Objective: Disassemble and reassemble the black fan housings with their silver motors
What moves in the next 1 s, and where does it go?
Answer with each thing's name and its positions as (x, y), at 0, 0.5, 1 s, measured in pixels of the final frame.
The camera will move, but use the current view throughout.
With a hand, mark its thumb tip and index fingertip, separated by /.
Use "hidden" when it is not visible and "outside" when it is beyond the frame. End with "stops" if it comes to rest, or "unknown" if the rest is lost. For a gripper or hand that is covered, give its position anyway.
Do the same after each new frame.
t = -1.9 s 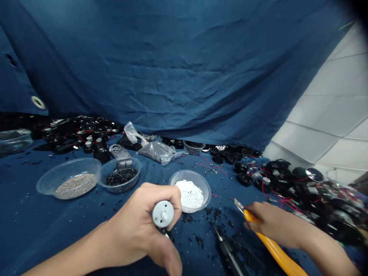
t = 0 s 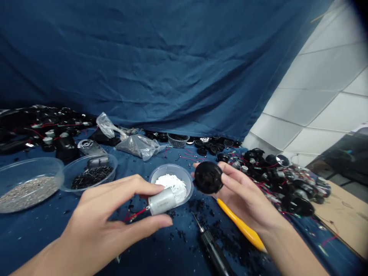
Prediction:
small silver motor with red wires: (162, 202) (170, 214) (171, 211)
round black fan housing: (208, 177) (187, 200) (187, 196)
left hand: (167, 219)/(160, 193) (175, 234)/(168, 218) (176, 228)/(165, 210)
right hand: (217, 171)/(212, 174) (204, 197)/(201, 199) (196, 201)/(199, 205)

